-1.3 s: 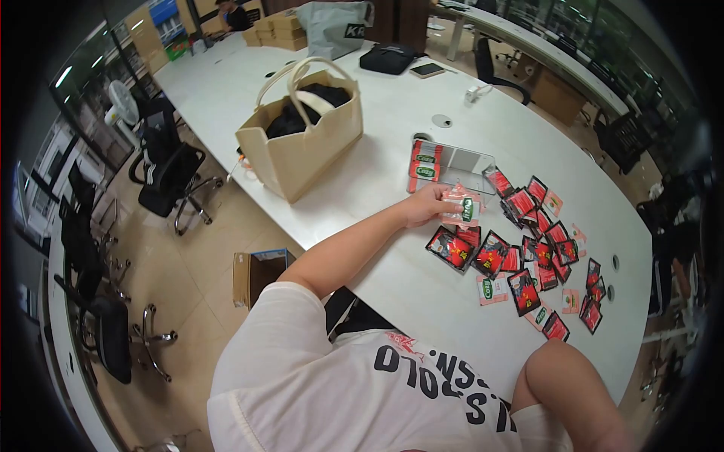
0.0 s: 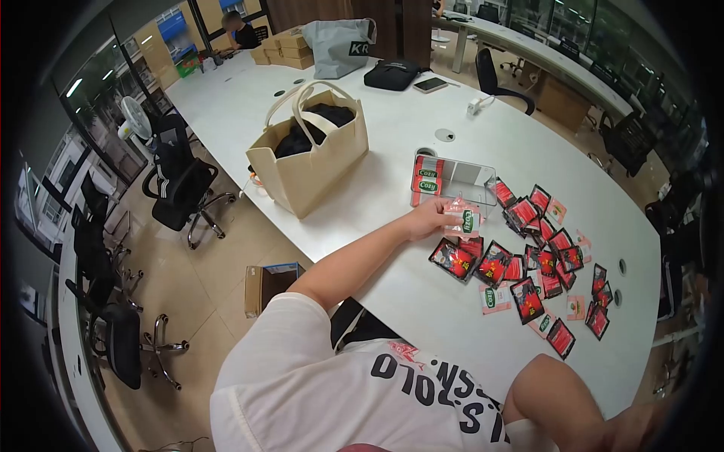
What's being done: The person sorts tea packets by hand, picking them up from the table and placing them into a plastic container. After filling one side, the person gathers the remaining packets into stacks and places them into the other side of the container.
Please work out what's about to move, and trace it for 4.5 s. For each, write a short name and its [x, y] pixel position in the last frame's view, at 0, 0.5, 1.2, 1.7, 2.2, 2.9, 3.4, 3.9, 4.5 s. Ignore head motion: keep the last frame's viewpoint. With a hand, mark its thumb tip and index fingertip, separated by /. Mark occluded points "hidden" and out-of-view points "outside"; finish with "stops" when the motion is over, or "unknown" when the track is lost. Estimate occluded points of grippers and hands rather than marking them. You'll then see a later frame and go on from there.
stack of pink Cozy tea packets: [462, 219] [462, 217] [462, 221] [463, 221] [465, 221] [464, 221] [494, 220] stops
left hand: [462, 222]/[473, 211] [461, 221]/[473, 212] [463, 221]/[474, 213] [462, 224]/[474, 215] [465, 223]/[475, 215] [466, 224]/[473, 212] [493, 226]/[501, 208] [490, 217]/[494, 209] [490, 217]/[493, 213]

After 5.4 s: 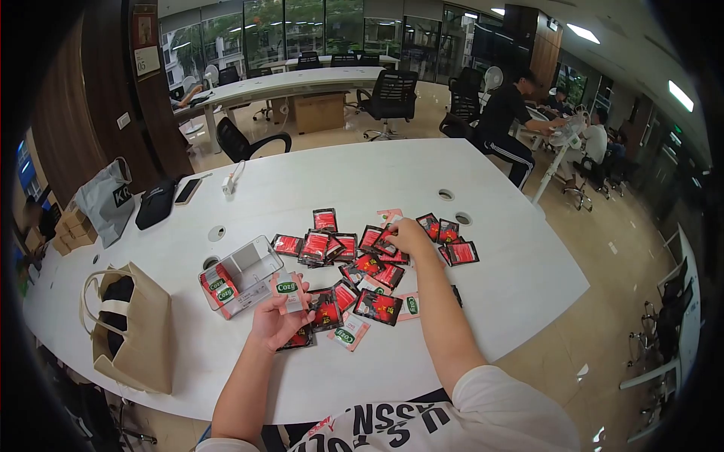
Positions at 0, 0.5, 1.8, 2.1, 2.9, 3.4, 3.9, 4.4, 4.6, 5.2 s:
stack of pink Cozy tea packets: [288, 293] [285, 292] [282, 300] [278, 294] [274, 287] [291, 304] [293, 303] [300, 305] [315, 309] [298, 304]
pink Cozy tea packet: [389, 215] [391, 219] [381, 200] [304, 230] [274, 283] hidden hidden hidden hidden hidden
pink Cozy tea packet: [429, 266] [429, 266] [429, 266] [429, 266] [429, 266] [426, 268] [412, 262] [385, 259] [322, 303] hidden
left hand: [284, 297]/[298, 278] [278, 290]/[294, 273] [275, 285]/[291, 273] [257, 278]/[277, 269] [265, 282]/[270, 266] [278, 287]/[293, 280] [286, 296]/[303, 278] [293, 296]/[306, 280] [302, 294]/[314, 284] [297, 298]/[296, 276]
right hand: [382, 238]/[386, 232] [391, 223]/[393, 214] [387, 201]/[391, 199] [314, 234]/[320, 227] [280, 301]/[300, 290] [424, 274]/[422, 260] [416, 261]/[423, 259] [391, 266]/[393, 266] [336, 303]/[336, 301] [386, 300]/[391, 289]

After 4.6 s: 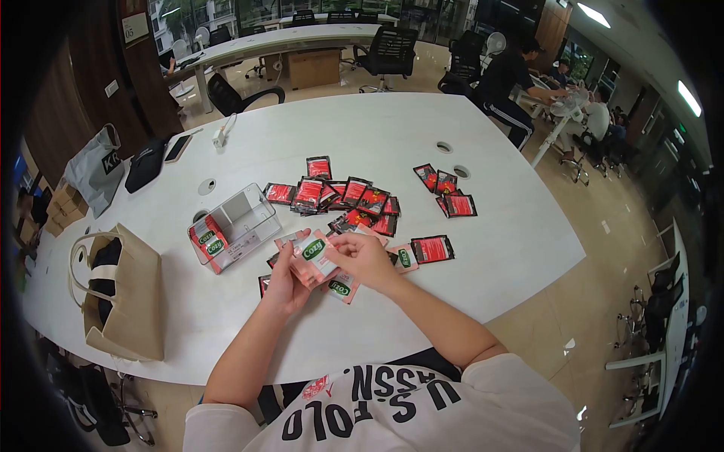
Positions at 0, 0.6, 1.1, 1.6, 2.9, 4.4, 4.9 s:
stack of pink Cozy tea packets: [308, 258] [290, 252] [291, 253] [321, 274] [290, 259] [284, 252] [268, 246]
pink Cozy tea packet: [371, 234] [369, 237] [367, 240] [339, 272] hidden hidden hidden
pink Cozy tea packet: [404, 259] [404, 259] [404, 259] [404, 259] [372, 278] hidden hidden
pink Cozy tea packet: [343, 287] [343, 287] [343, 287] [343, 287] [343, 287] [296, 240] hidden
red and black tea packet: [373, 255] [376, 242] [410, 216] stops
left hand: [294, 241]/[307, 231] [289, 246]/[288, 223] [287, 242]/[291, 224] [320, 262]/[324, 249] [295, 248]/[303, 232] [260, 232]/[294, 228] [260, 241]/[280, 227]
right hand: [330, 250]/[330, 248] [382, 248]/[388, 237] [372, 250]/[383, 235] [337, 277]/[338, 264] [372, 279]/[369, 270] [285, 233]/[283, 225] [283, 259]/[254, 217]

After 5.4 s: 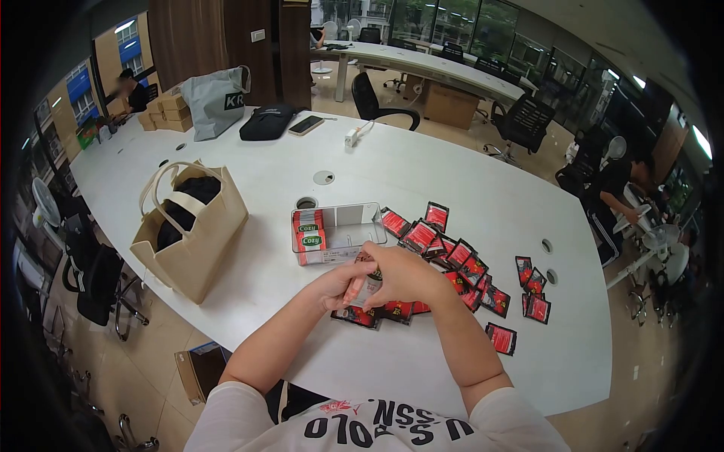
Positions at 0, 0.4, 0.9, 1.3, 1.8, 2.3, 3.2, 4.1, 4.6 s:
stack of pink Cozy tea packets: [362, 282] [369, 257] [363, 268] [364, 259] [354, 212] [331, 222] [314, 236] stops
left hand: [364, 261]/[380, 263] [337, 234]/[371, 238] [348, 242]/[359, 242] [338, 229]/[352, 227] [306, 247]/[312, 193] [305, 234]/[309, 208] [296, 220]/[298, 209] [315, 263]/[303, 203] [314, 263]/[303, 212]
right hand: [370, 306]/[367, 260] [369, 280]/[376, 234] [364, 288]/[361, 249] [364, 278]/[360, 248] [354, 231]/[354, 205] [335, 241]/[326, 219] [325, 245]/[325, 227] [325, 246]/[333, 239] [327, 247]/[333, 251]

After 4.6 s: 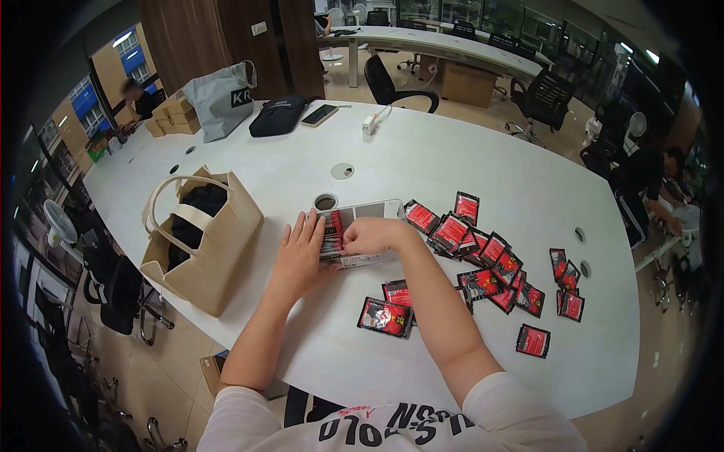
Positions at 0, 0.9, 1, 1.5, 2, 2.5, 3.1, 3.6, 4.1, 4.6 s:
red and black tea packet: [385, 318] [385, 318] [385, 318] [385, 318] [385, 318] [385, 318] [384, 302] [400, 273] [394, 253] [389, 251]
red and black tea packet: [450, 232] [450, 232] [450, 232] [450, 232] [450, 232] [450, 233] [449, 235] [466, 229] [466, 228] [415, 261]
left hand: [336, 269]/[321, 216] [325, 260]/[321, 230] [320, 256]/[317, 228] [318, 266]/[320, 222] [333, 266]/[319, 213] [347, 274]/[342, 225] [388, 325]/[397, 283] [400, 270]/[408, 252] [395, 252]/[396, 237] [386, 240]/[397, 241]
right hand: [349, 252]/[356, 255] [345, 247]/[345, 252] [347, 249]/[348, 253] [340, 253]/[348, 258] [351, 236]/[353, 239] [406, 212]/[407, 205] [450, 243]/[469, 226] [468, 235]/[462, 216] [467, 236]/[461, 216] [425, 264]/[418, 255]

